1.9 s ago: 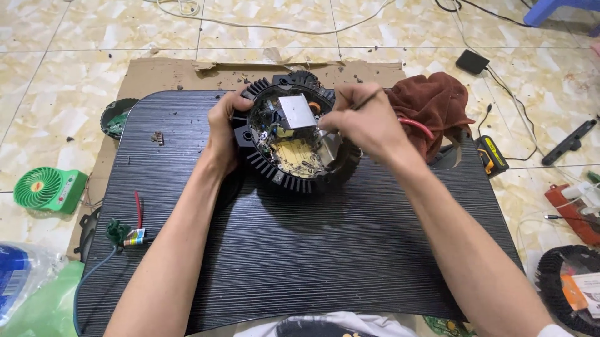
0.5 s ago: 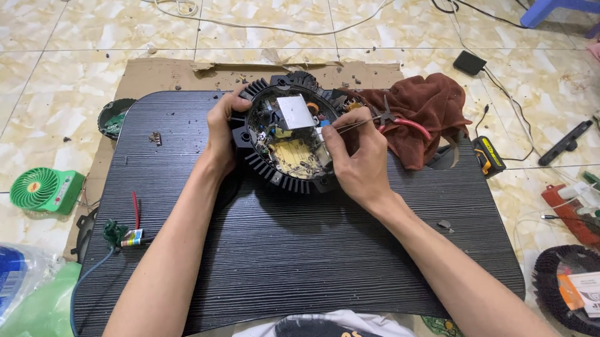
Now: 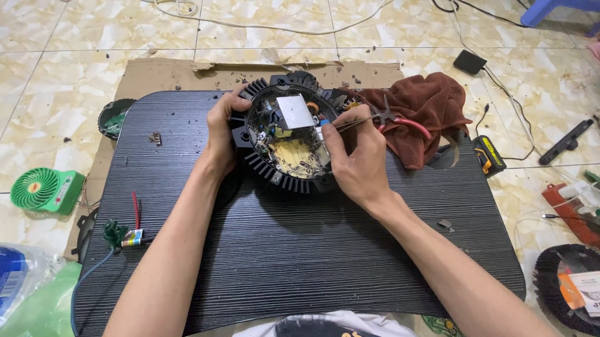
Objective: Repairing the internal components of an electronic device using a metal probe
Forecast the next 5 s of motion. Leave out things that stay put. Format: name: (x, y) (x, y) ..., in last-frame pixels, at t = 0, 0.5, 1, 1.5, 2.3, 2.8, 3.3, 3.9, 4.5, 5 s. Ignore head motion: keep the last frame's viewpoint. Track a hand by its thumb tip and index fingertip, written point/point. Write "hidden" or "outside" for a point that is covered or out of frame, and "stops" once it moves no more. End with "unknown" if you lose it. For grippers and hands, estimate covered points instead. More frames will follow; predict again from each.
metal tweezers: (349, 124) (337, 93) (344, 106) (343, 113) (328, 91) (353, 114) (343, 97) (323, 90) (348, 140) (344, 159)
right hand: (325, 124)/(333, 127) (318, 106)/(326, 102) (321, 111)/(328, 113) (322, 115)/(327, 117) (310, 103)/(316, 96) (322, 115)/(330, 118) (325, 98)/(330, 102) (313, 96)/(318, 90) (312, 136)/(328, 139) (318, 137)/(335, 160)

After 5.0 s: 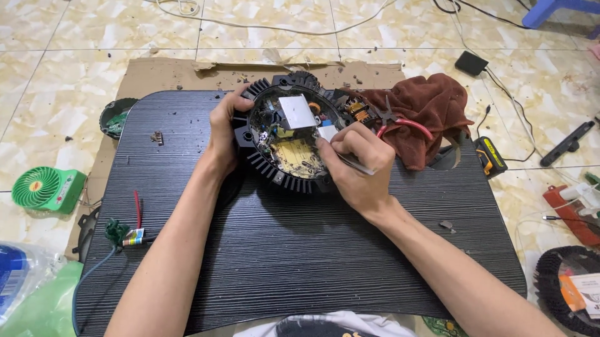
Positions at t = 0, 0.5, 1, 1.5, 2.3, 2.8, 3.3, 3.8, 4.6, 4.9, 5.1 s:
metal tweezers: (344, 158) (344, 158) (342, 161) (348, 142) (336, 92) (354, 106) (349, 136) (352, 123) (343, 110) stops
right hand: (318, 136)/(335, 159) (319, 135)/(338, 162) (319, 136)/(337, 162) (323, 133)/(334, 147) (319, 111)/(333, 102) (321, 117)/(339, 116) (325, 131)/(335, 133) (322, 134)/(332, 121) (327, 109)/(333, 115) stops

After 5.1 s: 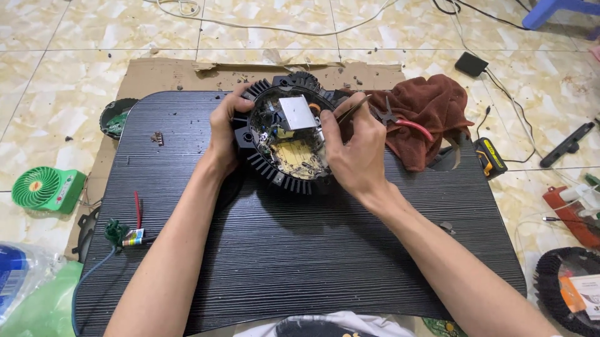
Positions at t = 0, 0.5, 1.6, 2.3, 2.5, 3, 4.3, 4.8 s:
metal tweezers: (345, 115) (338, 92) (349, 153) (342, 167) (342, 163) (350, 113) (335, 96) (349, 141)
right hand: (326, 112)/(330, 116) (325, 99)/(329, 101) (320, 137)/(332, 150) (322, 141)/(339, 169) (324, 138)/(338, 166) (326, 123)/(340, 125) (319, 116)/(334, 107) (317, 136)/(328, 143)

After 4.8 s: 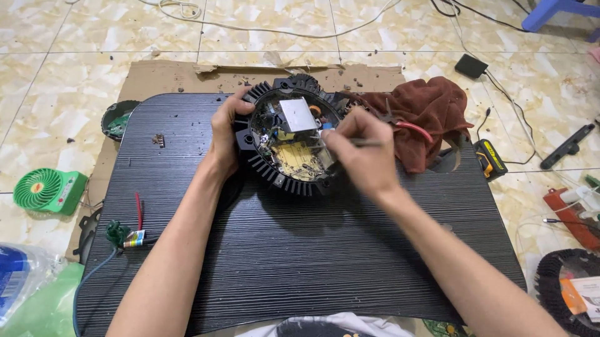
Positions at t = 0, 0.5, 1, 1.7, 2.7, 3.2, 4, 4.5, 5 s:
metal tweezers: (350, 141) (344, 166) (343, 161) (352, 115) (342, 160) (342, 102) (347, 161) (345, 149) (341, 168)
right hand: (318, 136)/(329, 144) (324, 142)/(337, 165) (328, 140)/(334, 162) (324, 123)/(339, 123) (324, 139)/(332, 158) (320, 116)/(346, 106) (324, 142)/(338, 159) (327, 138)/(336, 151) (320, 144)/(335, 166)

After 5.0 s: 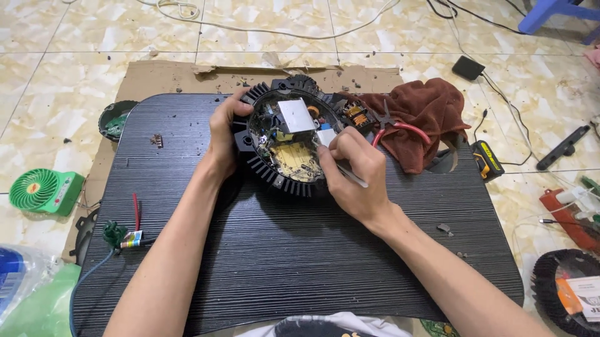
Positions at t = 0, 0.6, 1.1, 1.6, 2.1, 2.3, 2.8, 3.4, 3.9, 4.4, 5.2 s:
metal tweezers: (341, 168) (347, 110) (351, 121) (344, 118) (344, 119) (337, 114) (334, 92) (347, 109) (341, 162) stops
right hand: (320, 144)/(335, 166) (324, 122)/(338, 123) (319, 130)/(338, 121) (324, 128)/(331, 117) (332, 117)/(337, 116) (322, 116)/(327, 116) (322, 102)/(327, 96) (324, 118)/(336, 113) (317, 154)/(332, 163) stops

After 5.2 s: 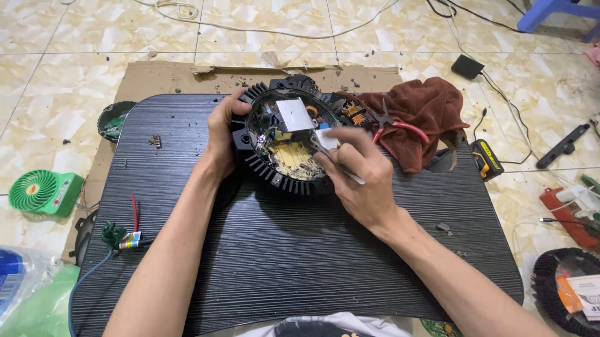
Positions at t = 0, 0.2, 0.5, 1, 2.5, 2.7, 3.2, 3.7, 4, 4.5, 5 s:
metal tweezers: (337, 163) (340, 162) (339, 160) (343, 157) (342, 159) (342, 157) (345, 139) (351, 116) (350, 118) (349, 119) (346, 123)
right hand: (315, 150)/(332, 164) (316, 151)/(335, 168) (317, 147)/(335, 166) (320, 144)/(339, 162) (321, 150)/(339, 162) (319, 150)/(338, 160) (325, 148)/(336, 136) (329, 129)/(336, 116) (330, 127)/(329, 117) (329, 129)/(329, 120) (325, 134)/(327, 125)

